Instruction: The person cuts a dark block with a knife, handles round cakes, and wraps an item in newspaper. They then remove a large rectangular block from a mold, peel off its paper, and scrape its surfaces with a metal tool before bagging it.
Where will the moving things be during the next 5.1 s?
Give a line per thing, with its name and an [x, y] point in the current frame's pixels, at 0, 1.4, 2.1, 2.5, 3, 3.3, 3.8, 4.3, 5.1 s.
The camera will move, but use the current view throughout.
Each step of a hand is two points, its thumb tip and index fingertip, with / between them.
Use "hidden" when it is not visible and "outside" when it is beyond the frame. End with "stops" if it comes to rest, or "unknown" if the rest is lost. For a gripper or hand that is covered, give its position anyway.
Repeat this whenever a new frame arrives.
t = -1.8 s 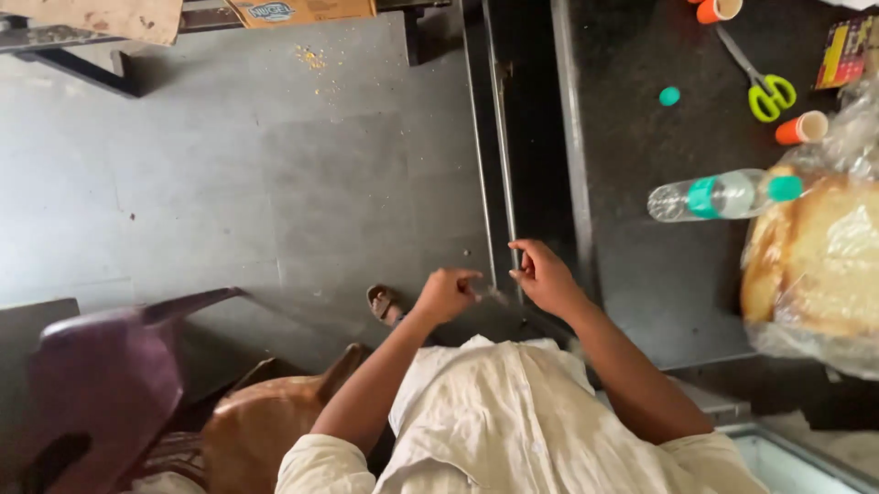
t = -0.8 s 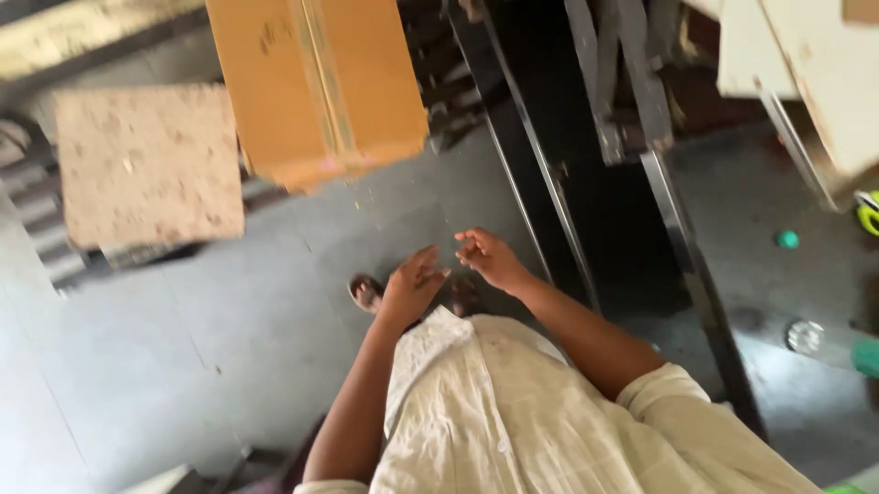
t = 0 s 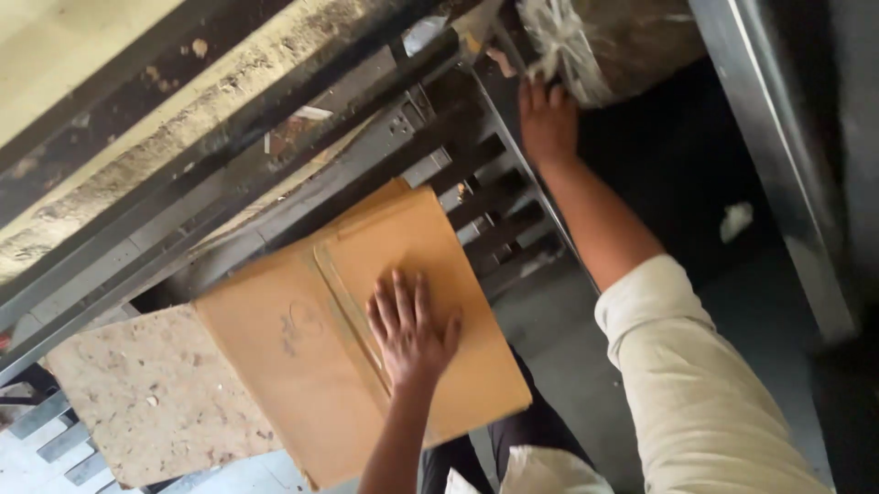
newspaper-covered dark cake slab: [625, 41] outside outside outside outside outside outside outside outside
clear plastic bag: [604, 44] outside outside outside outside outside outside outside outside
left hand: [455, 310]/[415, 274] outside outside outside outside outside outside outside outside
right hand: [531, 106]/[528, 75] outside outside outside outside outside outside outside outside

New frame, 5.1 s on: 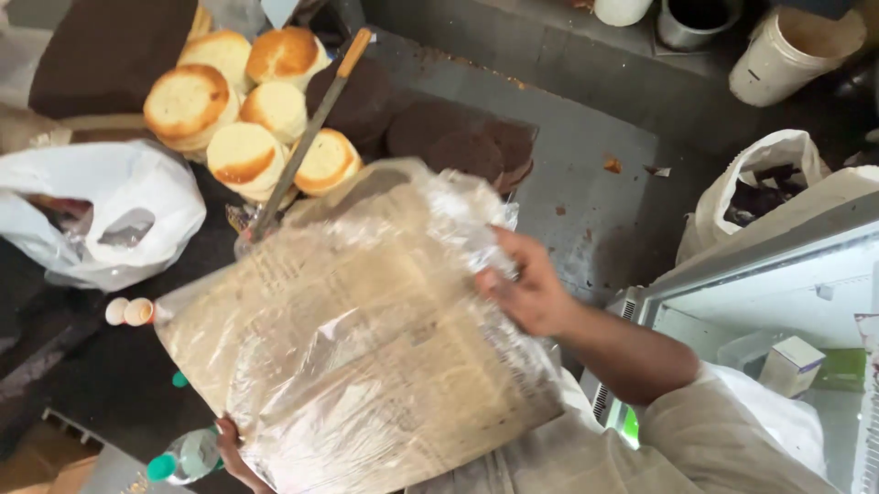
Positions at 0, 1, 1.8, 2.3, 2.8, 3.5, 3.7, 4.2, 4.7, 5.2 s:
newspaper-covered dark cake slab: [360, 336] outside outside outside outside outside outside outside hidden hidden
clear plastic bag: [368, 336] outside outside outside outside outside outside outside hidden hidden
left hand: [224, 465]/[240, 455] outside outside outside outside outside outside outside outside outside
right hand: [473, 280]/[458, 265] outside outside outside outside outside outside outside outside outside

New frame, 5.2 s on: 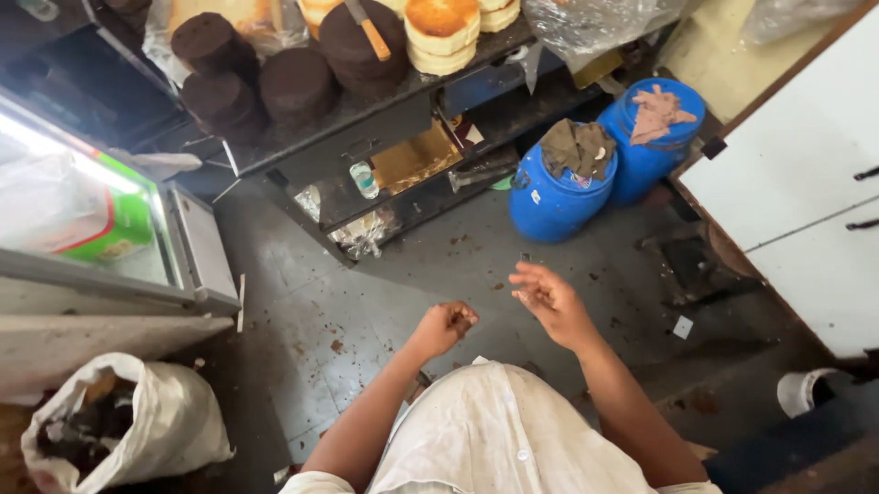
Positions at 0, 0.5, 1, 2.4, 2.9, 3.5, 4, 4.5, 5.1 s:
left hand: [474, 318]/[471, 322] [471, 324]/[461, 324] [463, 315]/[455, 316] [476, 326]/[483, 308] [476, 326]/[483, 313] [475, 332]/[488, 308] [470, 317]/[474, 299] [473, 311]/[475, 313] [483, 316]/[476, 325]
right hand: [523, 295]/[521, 267] [545, 265]/[559, 214] [509, 311]/[464, 273] [571, 248]/[524, 227] [568, 258]/[517, 247] [517, 277]/[493, 247] [500, 321]/[540, 332] [505, 319]/[541, 334] [592, 360]/[584, 352]

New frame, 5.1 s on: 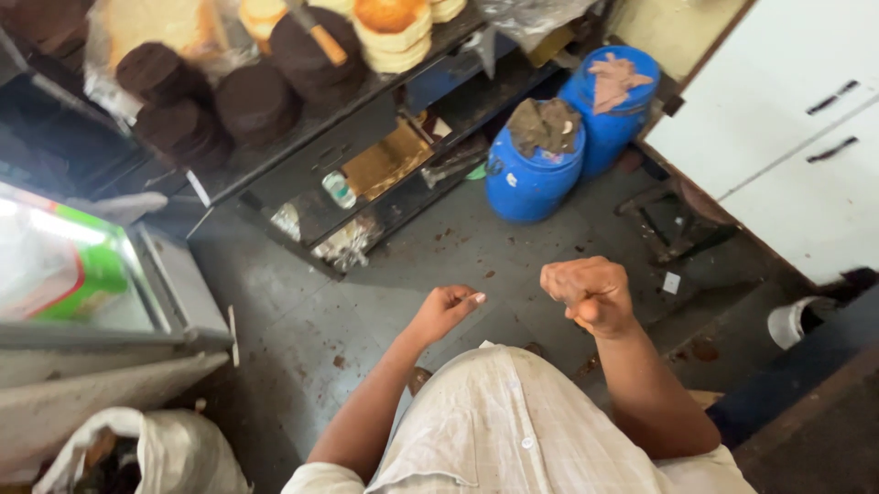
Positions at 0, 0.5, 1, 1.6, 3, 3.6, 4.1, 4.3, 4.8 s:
left hand: [480, 300]/[475, 311] [509, 286]/[511, 299] [633, 272]/[630, 282] [676, 281]/[662, 291] [754, 217]/[761, 224] [757, 269]/[765, 283] [834, 271]/[808, 276] [823, 282]/[795, 293] outside
right hand: [595, 318]/[585, 314] outside/[737, 365] outside/[847, 388] [876, 383]/[852, 383] [748, 290]/[750, 250] [754, 378]/[800, 391] outside outside outside

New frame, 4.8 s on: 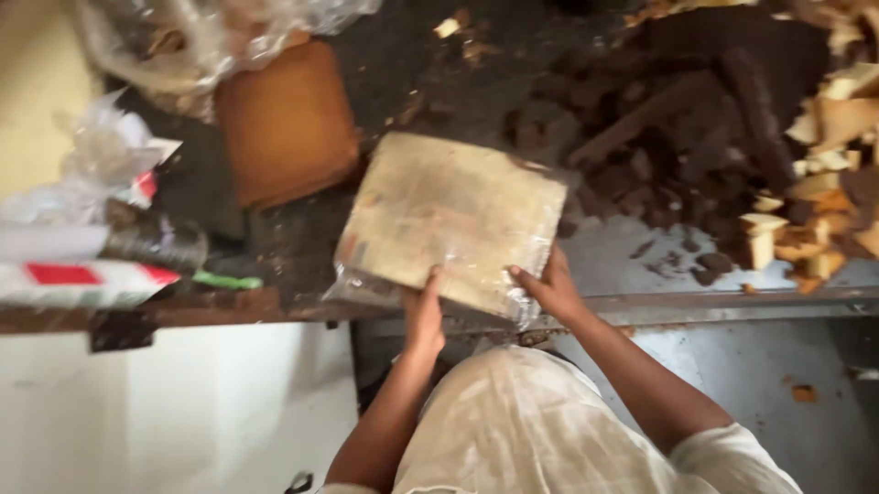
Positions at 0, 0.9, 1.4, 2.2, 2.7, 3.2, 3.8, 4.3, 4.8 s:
newspaper-covered dark cake slab: [450, 226] [406, 197] [429, 191] [429, 191] [429, 191] [429, 191] [429, 191] [431, 195] [468, 181]
clear plastic bag: [450, 233] [415, 210] [426, 204] [433, 197] [435, 197] [429, 206] [452, 221] [446, 199] [469, 181]
left hand: [433, 270]/[420, 264] [493, 302]/[491, 283] [481, 280]/[477, 265] [481, 275]/[481, 269] [470, 277]/[465, 262] [484, 276]/[476, 271] [521, 313]/[512, 313] [382, 246]/[344, 228] [460, 283]/[466, 287]
right hand: [512, 266]/[533, 238] [504, 269]/[505, 262] [498, 273]/[495, 260] [499, 281]/[503, 275] [508, 316]/[514, 324] [492, 267]/[493, 248] [531, 222]/[527, 205] [518, 194]/[496, 202] [550, 258]/[553, 250]

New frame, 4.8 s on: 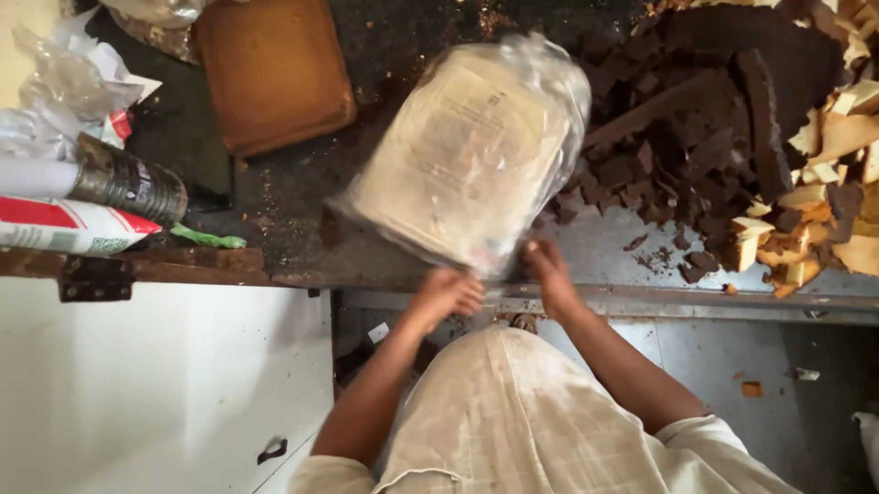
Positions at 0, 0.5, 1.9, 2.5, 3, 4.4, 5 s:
clear plastic bag: [470, 158] [480, 160] [534, 211] outside outside hidden hidden
left hand: [448, 261]/[454, 265] [402, 254]/[394, 255] [525, 259]/[539, 248] [482, 469]/[468, 447] outside outside outside
right hand: [538, 244]/[541, 236] [531, 275]/[526, 276] [553, 363]/[545, 364] outside outside outside outside

